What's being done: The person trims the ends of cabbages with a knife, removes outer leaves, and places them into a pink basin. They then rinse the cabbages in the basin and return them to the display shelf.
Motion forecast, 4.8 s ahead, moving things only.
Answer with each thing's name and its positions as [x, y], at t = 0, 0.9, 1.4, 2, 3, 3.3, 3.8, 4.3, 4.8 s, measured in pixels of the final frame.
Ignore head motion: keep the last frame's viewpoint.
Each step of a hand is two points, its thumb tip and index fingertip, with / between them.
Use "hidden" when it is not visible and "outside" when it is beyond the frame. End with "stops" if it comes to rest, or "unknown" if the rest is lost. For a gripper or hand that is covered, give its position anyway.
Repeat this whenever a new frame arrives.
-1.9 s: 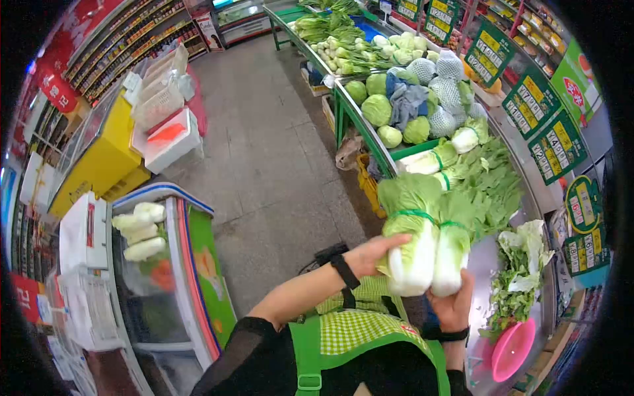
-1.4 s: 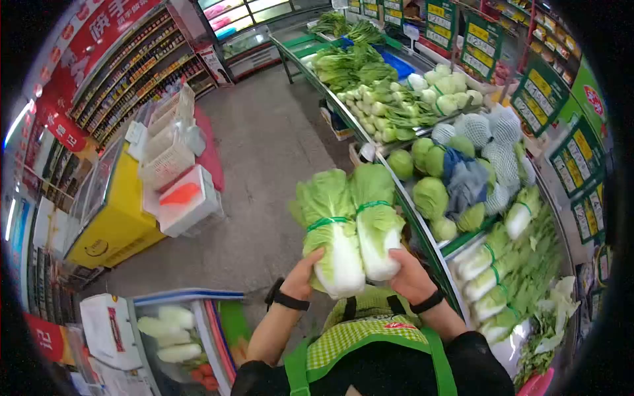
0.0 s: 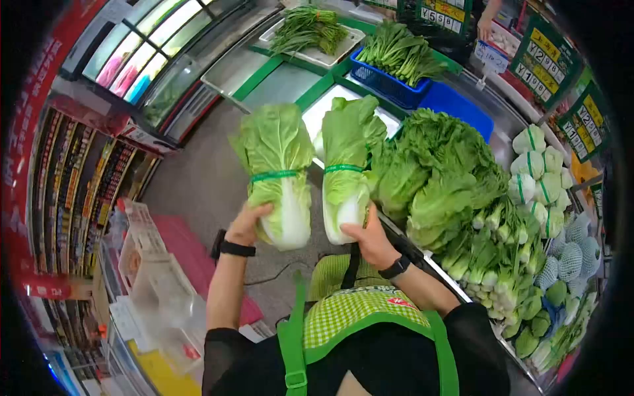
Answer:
napa cabbage with green band: [277, 175] [317, 112] [317, 114] [319, 114] [326, 126] [326, 126] hidden hidden hidden
napa cabbage with green band: [347, 168] [342, 114] [337, 115] [349, 128] [356, 147] [356, 147] hidden hidden hidden
left hand: [272, 206]/[277, 189] [303, 115]/[312, 115] [301, 122]/[300, 111] [300, 125]/[299, 115] [395, 342]/[401, 339] [448, 382]/[450, 379] outside [561, 349]/[559, 346] [571, 315]/[575, 298]
right hand: [341, 227]/[354, 198] [309, 129]/[340, 129] [303, 133]/[334, 131] [317, 147]/[346, 140] [347, 350]/[353, 349] [400, 389]/[404, 386] outside outside outside

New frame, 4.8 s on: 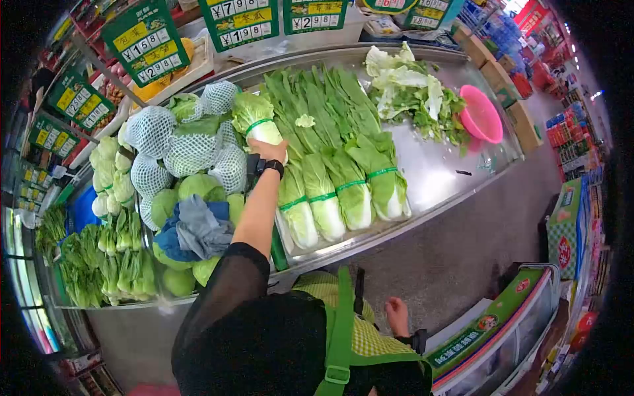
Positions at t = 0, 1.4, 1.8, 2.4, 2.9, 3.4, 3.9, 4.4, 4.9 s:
pale napa cabbage with green band: [259, 123] [301, 184] [364, 165] [461, 176] [474, 158] [472, 152] stops
small pale leaf scrap: [305, 121] [336, 103] hidden hidden hidden hidden hidden hidden hidden
left hand: [285, 143]/[246, 138] [301, 253]/[322, 195] [364, 230]/[360, 189] [461, 213]/[448, 184] [475, 174]/[466, 170] [476, 166]/[467, 166] [473, 172]/[465, 169] [473, 172]/[462, 170] [484, 183]/[458, 163]
right hand: [384, 304]/[386, 299] [345, 110]/[339, 104] [430, 148]/[426, 138] [513, 153]/[511, 142] [503, 129]/[496, 120] [487, 130]/[485, 126] [473, 96]/[472, 91] [487, 126]/[485, 119] [486, 109]/[484, 99]

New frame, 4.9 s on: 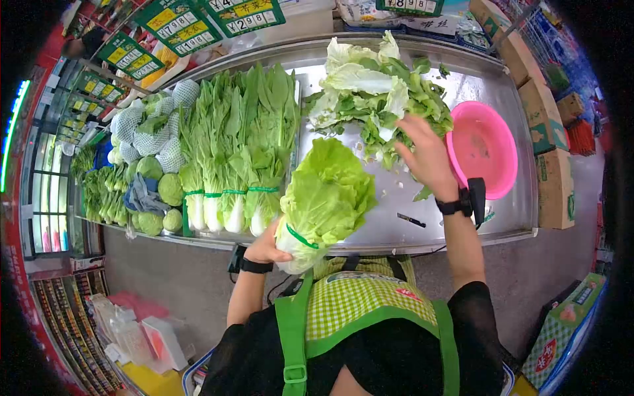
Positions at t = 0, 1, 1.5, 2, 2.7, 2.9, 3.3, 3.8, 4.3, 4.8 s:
pale napa cabbage with green band: [319, 206] [310, 206] [318, 200] [312, 183] [325, 182] [330, 192] [329, 198] [318, 191] [314, 188] [310, 190]
left hand: [291, 257]/[303, 213] [282, 245]/[306, 216] [282, 225]/[315, 210] [281, 198]/[321, 196] [289, 205]/[327, 195] [292, 217]/[330, 199] [294, 225]/[328, 206] [282, 215]/[319, 201] [278, 216]/[318, 199] [280, 221]/[316, 196]
right hand: [401, 143]/[401, 123] [407, 129]/[410, 118] [376, 124]/[375, 119] [391, 154]/[389, 146] [383, 159]/[383, 137] [377, 162]/[380, 136] [374, 186]/[379, 171] [366, 229]/[354, 221] [371, 187]/[369, 163] [370, 184]/[371, 177]

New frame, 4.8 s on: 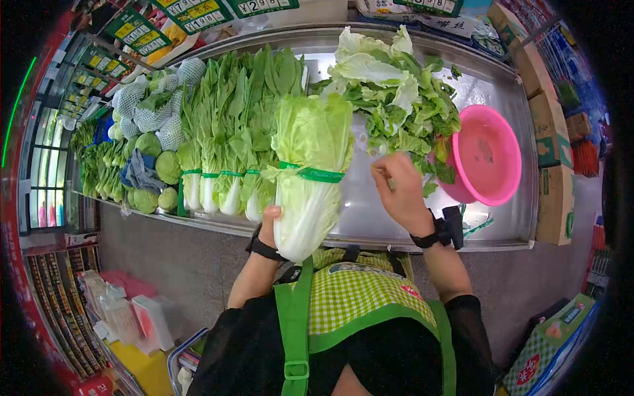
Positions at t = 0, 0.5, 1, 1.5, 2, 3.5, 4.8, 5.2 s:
pale napa cabbage with green band: [310, 176] [323, 176] [306, 172] [311, 174] [321, 182] [358, 189] [348, 189] [362, 188]
small black knife: [406, 214] [406, 214] [406, 214] [406, 214] hidden hidden [404, 182] [385, 176]
left hand: [276, 207]/[315, 183] [305, 214]/[318, 187] [267, 196]/[307, 182] [278, 213]/[309, 175] [281, 235]/[312, 189] [354, 229]/[380, 202] [366, 198]/[341, 151] [380, 196]/[358, 153]
right hand: [373, 176]/[374, 169] [347, 181]/[353, 175] [392, 149]/[392, 136] [337, 200]/[342, 196] [381, 184]/[389, 162] [378, 176]/[355, 182] [409, 198]/[409, 193] [399, 198]/[400, 174]

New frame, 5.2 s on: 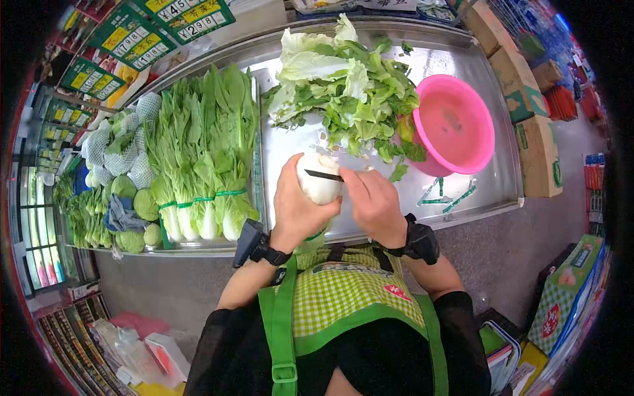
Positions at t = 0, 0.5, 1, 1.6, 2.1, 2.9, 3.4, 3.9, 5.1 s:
pale napa cabbage with green band: [317, 190] [329, 194] [338, 193] [339, 199] [308, 184] [284, 199] stops
small black knife: [327, 176] [359, 174] [352, 177] [376, 174] [409, 154] [381, 196] [368, 210] [372, 208] [358, 199]
banded bunch of leafy bok choy: [232, 193] [232, 193] [232, 193] [232, 193] [232, 193] [232, 193] [230, 190] [225, 195] [216, 190]
left hand: [336, 195]/[303, 158] [346, 202]/[319, 160] [351, 201]/[330, 158] [350, 216]/[336, 171] [340, 221]/[356, 200] [247, 209]/[211, 208] [249, 208]/[215, 194] [237, 214]/[205, 199] [187, 227]/[213, 196]
right hand: [354, 193]/[347, 169] [373, 189]/[370, 173] [378, 194]/[372, 175] [367, 184]/[367, 173] [399, 161]/[400, 155] [370, 208]/[369, 209] [357, 223]/[358, 225] [362, 220]/[362, 222] [358, 209]/[361, 210]

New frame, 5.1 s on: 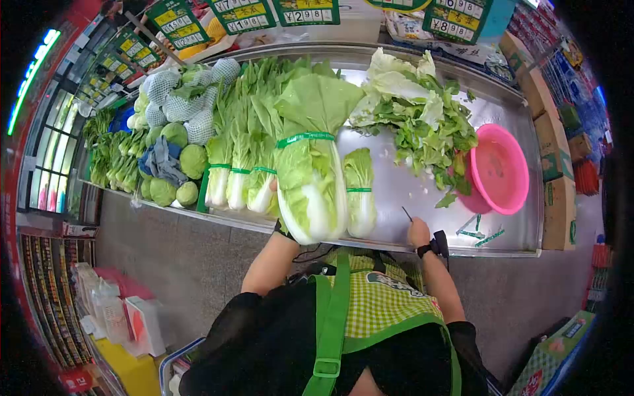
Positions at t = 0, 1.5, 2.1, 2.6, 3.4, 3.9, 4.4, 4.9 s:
banded bunch of leafy bok choy: [311, 153] [273, 144] [312, 151] [352, 173] [355, 172] [361, 182] [360, 180] [355, 190]
left hand: [272, 177]/[310, 157] [239, 183]/[284, 147] [293, 171]/[324, 156] [335, 180]/[363, 177] [338, 220]/[341, 174] [337, 219]/[341, 167] [343, 223]/[340, 168] [333, 214]/[360, 183]
right hand: [410, 222]/[411, 224] [303, 233]/[309, 185] [349, 231]/[363, 189] [404, 165]/[407, 140] [400, 193]/[401, 174] [402, 258]/[396, 245] [381, 241]/[368, 215] [388, 248]/[373, 237]

